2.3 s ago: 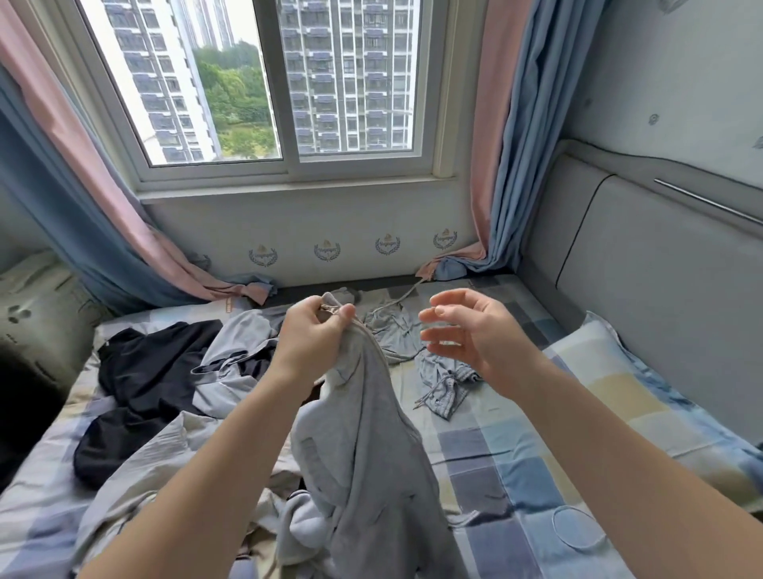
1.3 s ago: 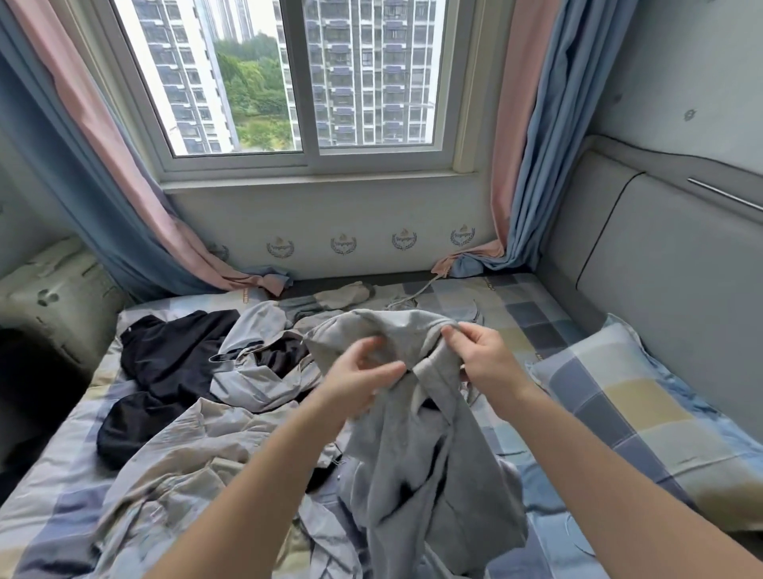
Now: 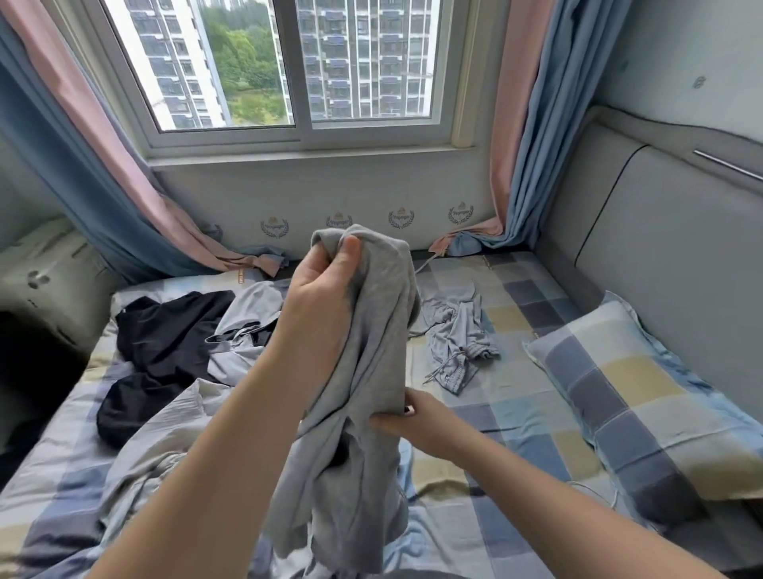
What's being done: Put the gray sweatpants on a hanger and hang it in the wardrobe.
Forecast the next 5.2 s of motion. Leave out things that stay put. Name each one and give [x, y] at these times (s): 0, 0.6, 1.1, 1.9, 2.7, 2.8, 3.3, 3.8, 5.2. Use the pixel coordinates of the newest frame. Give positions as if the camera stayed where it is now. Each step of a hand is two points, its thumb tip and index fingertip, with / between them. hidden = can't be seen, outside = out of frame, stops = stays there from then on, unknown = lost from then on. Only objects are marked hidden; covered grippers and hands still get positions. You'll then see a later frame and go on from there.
gray zip-up sweatshirt with navy stripes: [355, 400] [422, 421] [420, 397] [339, 455] [391, 427] [389, 428] [363, 477] [368, 512] [369, 471]
left hand: [355, 239]/[372, 242] [406, 355]/[397, 356] [379, 382]/[378, 383] [364, 336]/[369, 317] [362, 381]/[356, 358] [363, 375]/[356, 363] [377, 399]/[363, 413] [379, 447]/[379, 447] [349, 390]/[363, 397]
right hand: [371, 417]/[373, 403] [449, 341]/[439, 355] [458, 296]/[441, 302] [372, 403]/[367, 387] [442, 345]/[423, 340] [441, 346]/[424, 341] [441, 335]/[447, 342] [405, 447]/[401, 446] [394, 413]/[406, 390]

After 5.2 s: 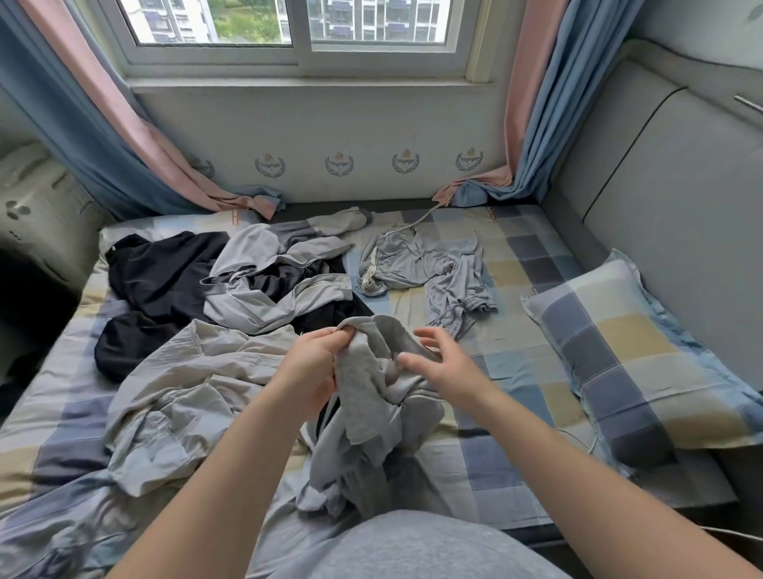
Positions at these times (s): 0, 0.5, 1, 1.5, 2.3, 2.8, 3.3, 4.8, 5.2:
gray zip-up sweatshirt with navy stripes: [370, 412] [377, 417] [386, 421] [397, 421] [500, 428] [530, 446] [478, 493] hidden hidden
left hand: [352, 334]/[366, 341] [331, 329]/[347, 351] [364, 369]/[354, 377] [345, 358]/[362, 372] [503, 365]/[516, 380] [539, 388]/[540, 399] [515, 438]/[513, 455] unknown
right hand: [397, 358]/[409, 336] [452, 345]/[437, 347] [457, 337]/[442, 344] [467, 370]/[454, 355] [544, 434]/[530, 427] [609, 478]/[599, 487] [575, 566]/[560, 539] unknown

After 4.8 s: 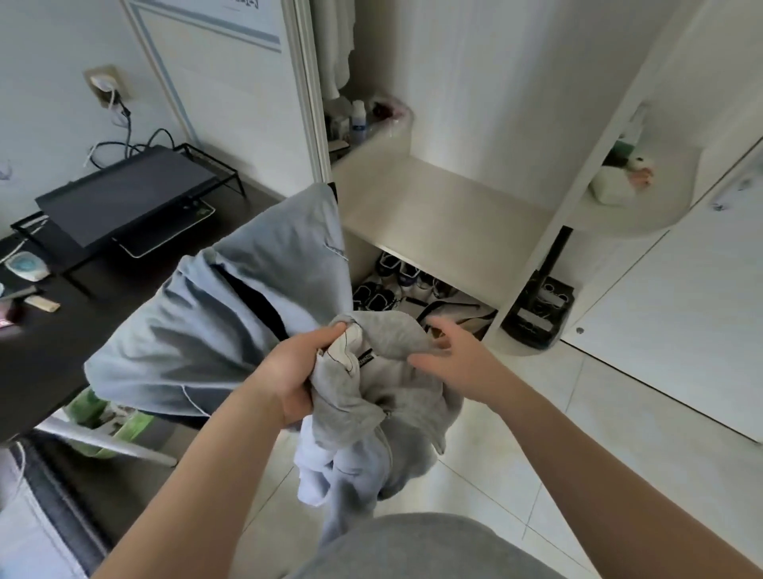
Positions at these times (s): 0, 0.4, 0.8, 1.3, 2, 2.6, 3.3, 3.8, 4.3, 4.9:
gray zip-up sweatshirt with navy stripes: [376, 412] [403, 338] [379, 191] outside outside outside outside outside outside [234, 498]
white wire hanger: hidden hidden hidden hidden hidden outside outside hidden hidden [563, 107]
left hand: [347, 328]/[365, 342] [361, 254]/[363, 258] [364, 66]/[353, 96] outside outside outside outside outside unknown
right hand: [404, 355]/[420, 319] [463, 271]/[461, 268] [475, 81]/[456, 74] outside outside unknown

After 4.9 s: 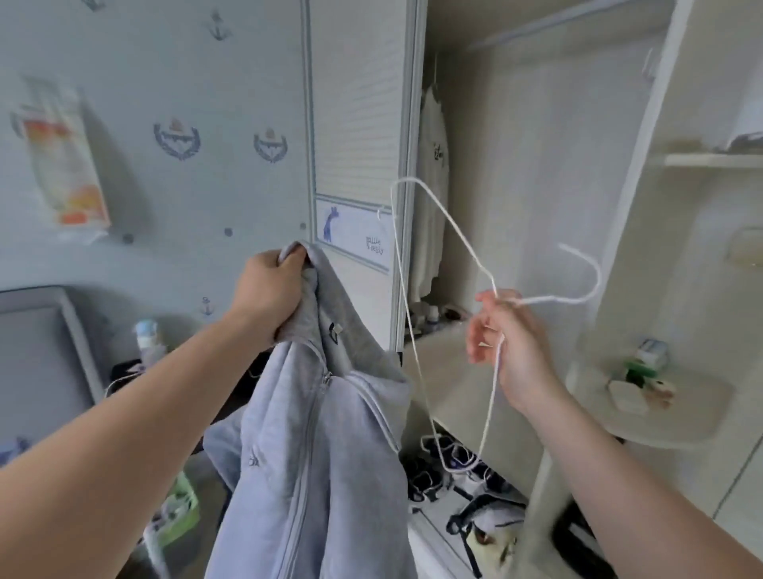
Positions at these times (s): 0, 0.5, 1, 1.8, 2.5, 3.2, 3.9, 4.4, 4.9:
gray zip-up sweatshirt with navy stripes: [316, 442] outside outside outside outside outside outside outside outside
white wire hanger: [465, 316] [382, 568] outside outside [365, 571] [332, 555] outside outside outside
left hand: [300, 248]/[309, 277] [224, 461]/[210, 508] [310, 519]/[277, 559] outside [355, 550]/outside [331, 538]/outside [329, 574]/outside [294, 575]/outside outside
right hand: [483, 301]/[480, 304] [397, 524]/[377, 537] outside outside [466, 564]/[456, 544] outside outside outside outside

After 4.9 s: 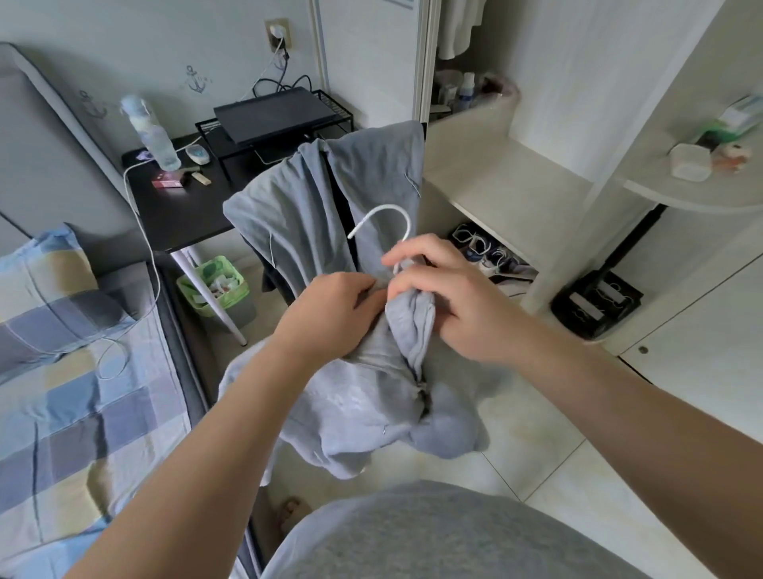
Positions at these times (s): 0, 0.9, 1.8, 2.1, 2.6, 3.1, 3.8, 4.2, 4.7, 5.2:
gray zip-up sweatshirt with navy stripes: [370, 382] [404, 377] [412, 366] [401, 371] [432, 370] [376, 349] [383, 353] [461, 357] [574, 332] [510, 163]
white wire hanger: [393, 298] [405, 299] [442, 318] [423, 304] [415, 280] [388, 253] [397, 268] [464, 270] [582, 205] [600, 25]
left hand: [383, 288]/[351, 316] [387, 286]/[360, 297] [353, 212]/[361, 228] [360, 237]/[364, 251] [369, 277]/[357, 248] [340, 243]/[330, 246] [354, 261]/[346, 260] [436, 248]/[424, 241] [513, 272]/[512, 262] [544, 146]/[540, 137]
right hand: [420, 297]/[393, 299] [420, 311]/[407, 306] [439, 303]/[465, 317] [414, 285]/[429, 304] [392, 255]/[410, 282] [479, 267]/[473, 265] [475, 286]/[471, 279] [542, 329]/[530, 325] [592, 268]/[578, 255] [573, 52]/[568, 75]

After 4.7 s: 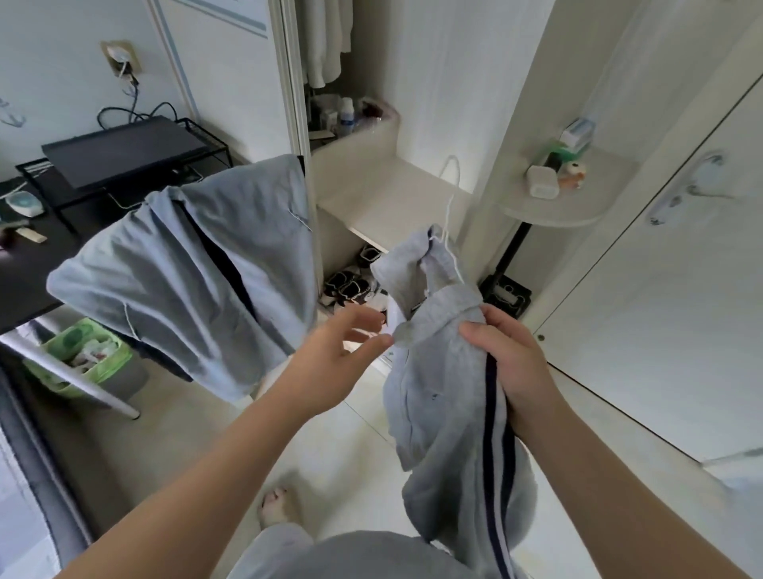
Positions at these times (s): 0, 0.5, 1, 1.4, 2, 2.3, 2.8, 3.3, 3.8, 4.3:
gray zip-up sweatshirt with navy stripes: [453, 400] [374, 227] [320, 35] outside outside outside outside outside outside outside
white wire hanger: [441, 263] [400, 41] outside outside outside outside outside outside outside outside
left hand: [388, 336]/[387, 324] [394, 203]/[394, 189] [341, 4]/outside outside outside outside outside outside outside outside
right hand: [460, 328]/[446, 314] [410, 103]/[413, 122] outside outside outside outside outside outside outside outside

